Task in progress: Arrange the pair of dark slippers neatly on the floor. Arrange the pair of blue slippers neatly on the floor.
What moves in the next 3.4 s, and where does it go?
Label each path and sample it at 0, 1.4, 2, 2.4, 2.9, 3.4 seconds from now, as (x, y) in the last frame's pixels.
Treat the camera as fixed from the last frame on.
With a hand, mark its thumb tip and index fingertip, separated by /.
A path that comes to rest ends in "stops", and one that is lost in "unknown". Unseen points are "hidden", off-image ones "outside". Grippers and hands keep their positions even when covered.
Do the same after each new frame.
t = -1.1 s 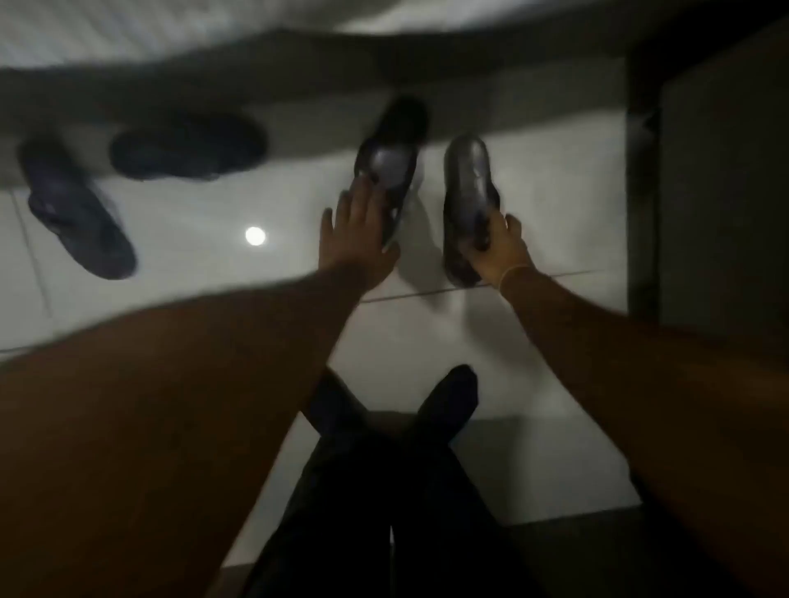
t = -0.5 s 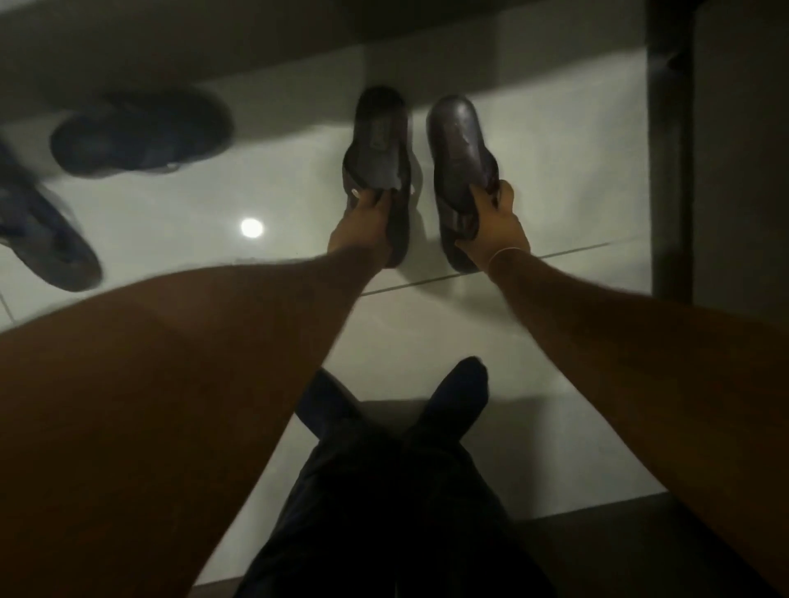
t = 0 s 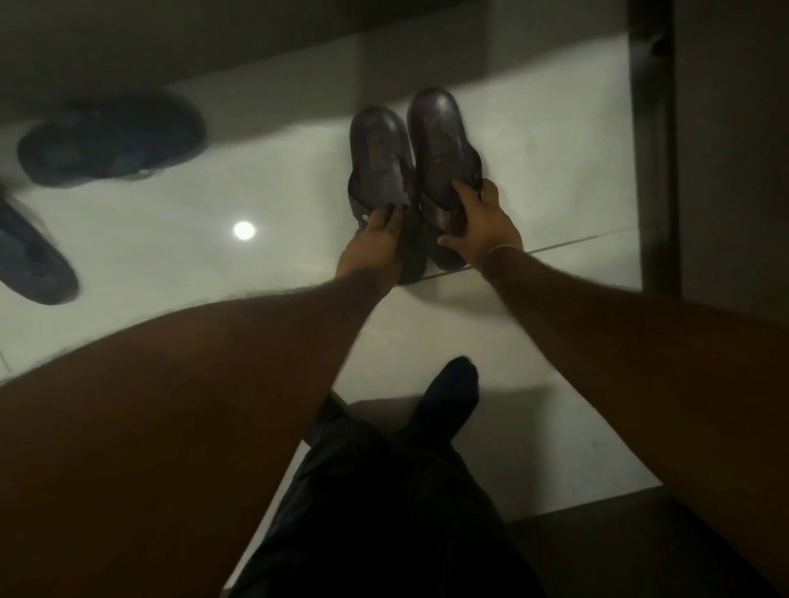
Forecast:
dark brown slipper: (444, 175) (435, 195) stops
blue slipper: (25, 253) (25, 253) (9, 227) (62, 253) (78, 273) (72, 277)
blue slipper: (111, 141) (111, 141) (103, 147) (79, 220) (113, 274) (103, 268)
left hand: (395, 251)/(401, 203) (43, 330)/outside outside (49, 310)/(52, 281) (52, 332)/(57, 303) (44, 331)/(53, 307)
right hand: (436, 241)/(457, 180) (175, 239)/(202, 161) (119, 188)/(97, 120) (99, 270)/(75, 210) (107, 320)/(100, 262) (95, 320)/(99, 300)

